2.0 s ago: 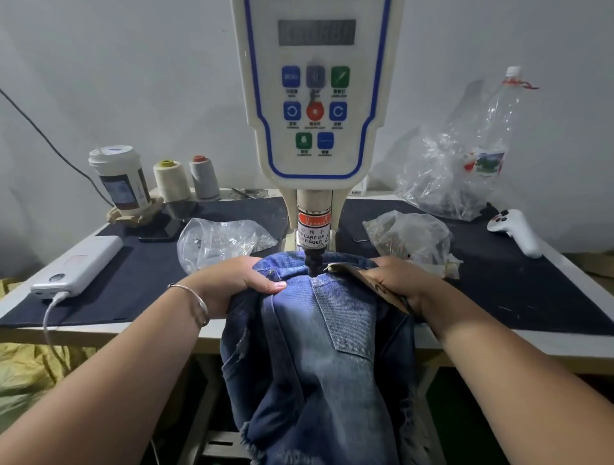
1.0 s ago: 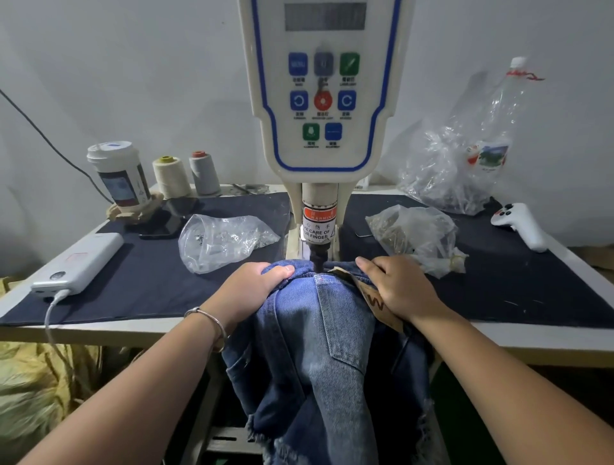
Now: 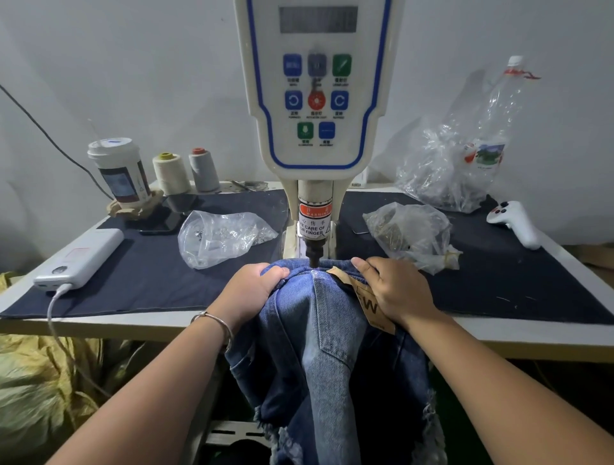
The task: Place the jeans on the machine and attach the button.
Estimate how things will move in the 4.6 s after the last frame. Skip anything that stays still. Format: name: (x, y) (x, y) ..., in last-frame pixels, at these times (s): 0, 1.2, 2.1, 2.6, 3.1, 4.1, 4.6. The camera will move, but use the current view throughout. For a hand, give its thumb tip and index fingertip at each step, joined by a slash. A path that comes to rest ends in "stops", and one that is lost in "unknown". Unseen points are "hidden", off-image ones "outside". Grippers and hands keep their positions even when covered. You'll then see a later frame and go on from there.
blue denim shorts with paper tag: (328, 360) (327, 358) (329, 361) (331, 361) (326, 357) (298, 378) (293, 435)
left hand: (285, 268)/(270, 282) (282, 268)/(270, 281) (282, 267)/(269, 282) (284, 264)/(276, 283) (281, 257)/(281, 280) (267, 275)/(276, 292) (236, 330)/(238, 320)
right hand: (355, 256)/(379, 285) (357, 255)/(380, 285) (356, 256)/(382, 283) (355, 255)/(381, 283) (356, 234)/(380, 264) (353, 278)/(353, 304) (392, 303)/(381, 325)

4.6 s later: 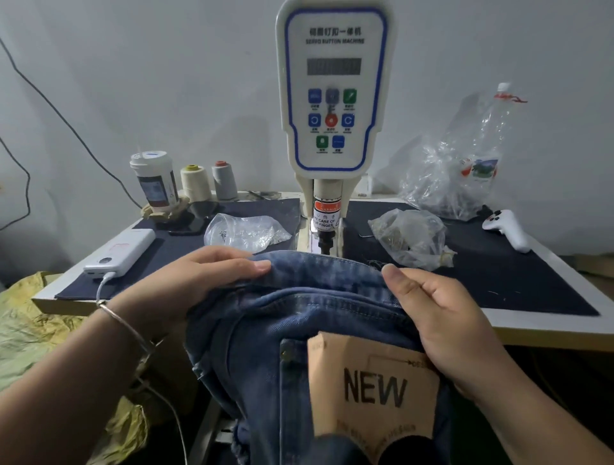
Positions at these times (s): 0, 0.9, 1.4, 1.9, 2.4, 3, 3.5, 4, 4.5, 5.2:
blue denim shorts with paper tag: (312, 362) (349, 411) (364, 404) (419, 405) (410, 401) (420, 399) (408, 397) (407, 397) (412, 397) (399, 402)
left hand: (274, 277)/(270, 282) (338, 378)/(337, 384) (341, 323)/(310, 345) (403, 444)/(352, 363) (350, 359)/(373, 362) (283, 356)/(352, 339) (297, 358)/(321, 361) (274, 369)/(350, 371) (376, 395)/(350, 342) (284, 413)/(332, 394)
right hand: (385, 265)/(380, 295) (431, 459)/(379, 408) (396, 393)/(338, 369) (391, 354)/(343, 346) (412, 368)/(358, 341) (431, 375)/(373, 345) (421, 384)/(360, 354) (431, 387)/(367, 349) (419, 372)/(359, 355) (414, 367)/(367, 341)

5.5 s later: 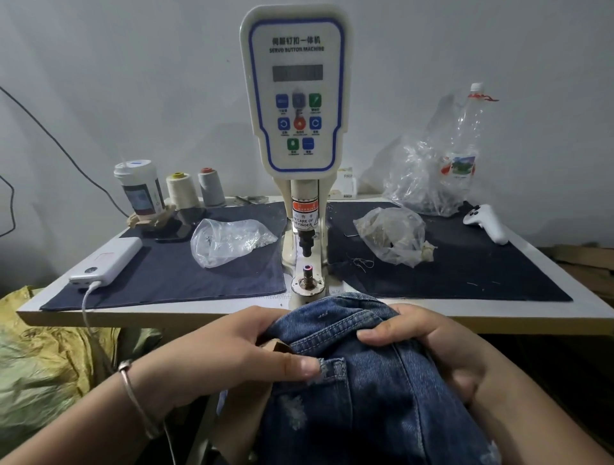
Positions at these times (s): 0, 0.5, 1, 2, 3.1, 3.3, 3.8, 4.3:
blue denim shorts with paper tag: (360, 388) (344, 381) (263, 333) stops
small metal button cap: hidden hidden hidden hidden hidden (338, 260) (314, 261) (308, 258)
left hand: (319, 370)/(327, 358) (293, 337)/(306, 331) (243, 272)/(251, 274) (249, 271)/(256, 275) (249, 271)/(255, 278) (248, 271)/(254, 278) (248, 271)/(255, 277) (248, 270)/(257, 274)
right hand: (360, 353)/(320, 333) (342, 326)/(330, 314) (409, 242)/(400, 247) (393, 241)/(391, 242) (368, 250)/(367, 246) (340, 263)/(338, 256) (315, 264)/(314, 258) (308, 262)/(309, 252)

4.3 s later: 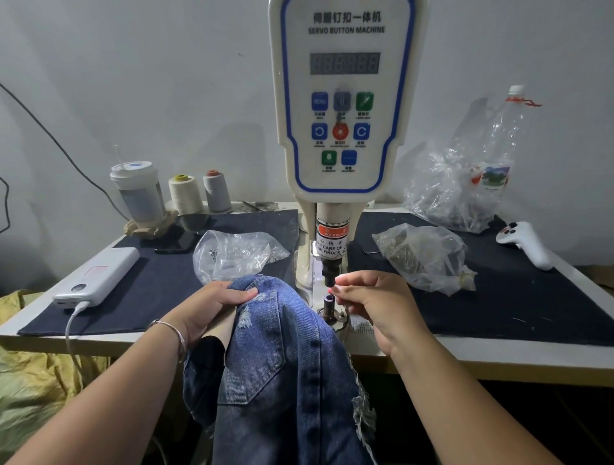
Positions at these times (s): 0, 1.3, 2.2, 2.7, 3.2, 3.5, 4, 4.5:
blue denim shorts with paper tag: (274, 374) (277, 375) (232, 368) stops
left hand: (258, 297)/(268, 300) (258, 300)/(265, 300) (220, 306)/(228, 306) stops
right hand: (330, 292)/(332, 282) (357, 313)/(351, 301) (228, 256)/(229, 242) (234, 253)/(236, 236) (237, 256)/(238, 238) (236, 252)/(235, 238) (231, 251)/(230, 240) (237, 253)/(239, 239)

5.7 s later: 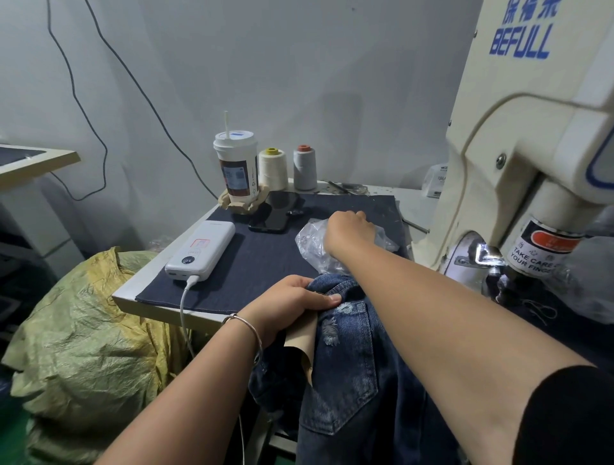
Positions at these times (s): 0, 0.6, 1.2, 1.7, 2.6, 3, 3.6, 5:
blue denim shorts with paper tag: (350, 376) (347, 380) (357, 393) (358, 387) (358, 392) (361, 395) (362, 396) outside
small metal button tack: hidden hidden hidden (593, 359) (582, 331) (514, 315) (512, 321) (518, 332)
left hand: (337, 303)/(346, 304) (337, 304)/(345, 304) (338, 308)/(339, 310) (340, 305)/(342, 306) (344, 307)/(346, 311) (343, 307)/(342, 308) (344, 315)/(341, 311) outside
right hand: (338, 240)/(340, 223) (338, 220)/(333, 210) (610, 329)/outside (585, 350)/(581, 356) (556, 329)/(578, 340) (497, 316)/(503, 316) (488, 313)/(518, 316) outside/(531, 431)

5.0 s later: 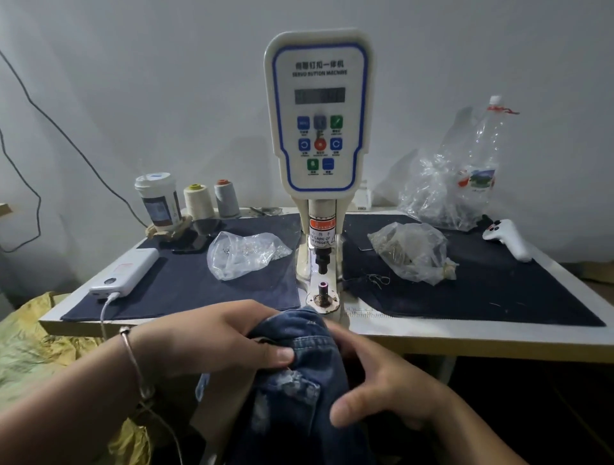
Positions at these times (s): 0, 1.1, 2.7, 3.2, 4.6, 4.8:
blue denim shorts with paper tag: (293, 391) (342, 387) hidden (354, 452) (355, 436) (351, 417)
left hand: (294, 354)/(310, 353) (311, 326)/(314, 339) unknown
right hand: (321, 414)/(287, 326) (356, 298)/(349, 329) unknown

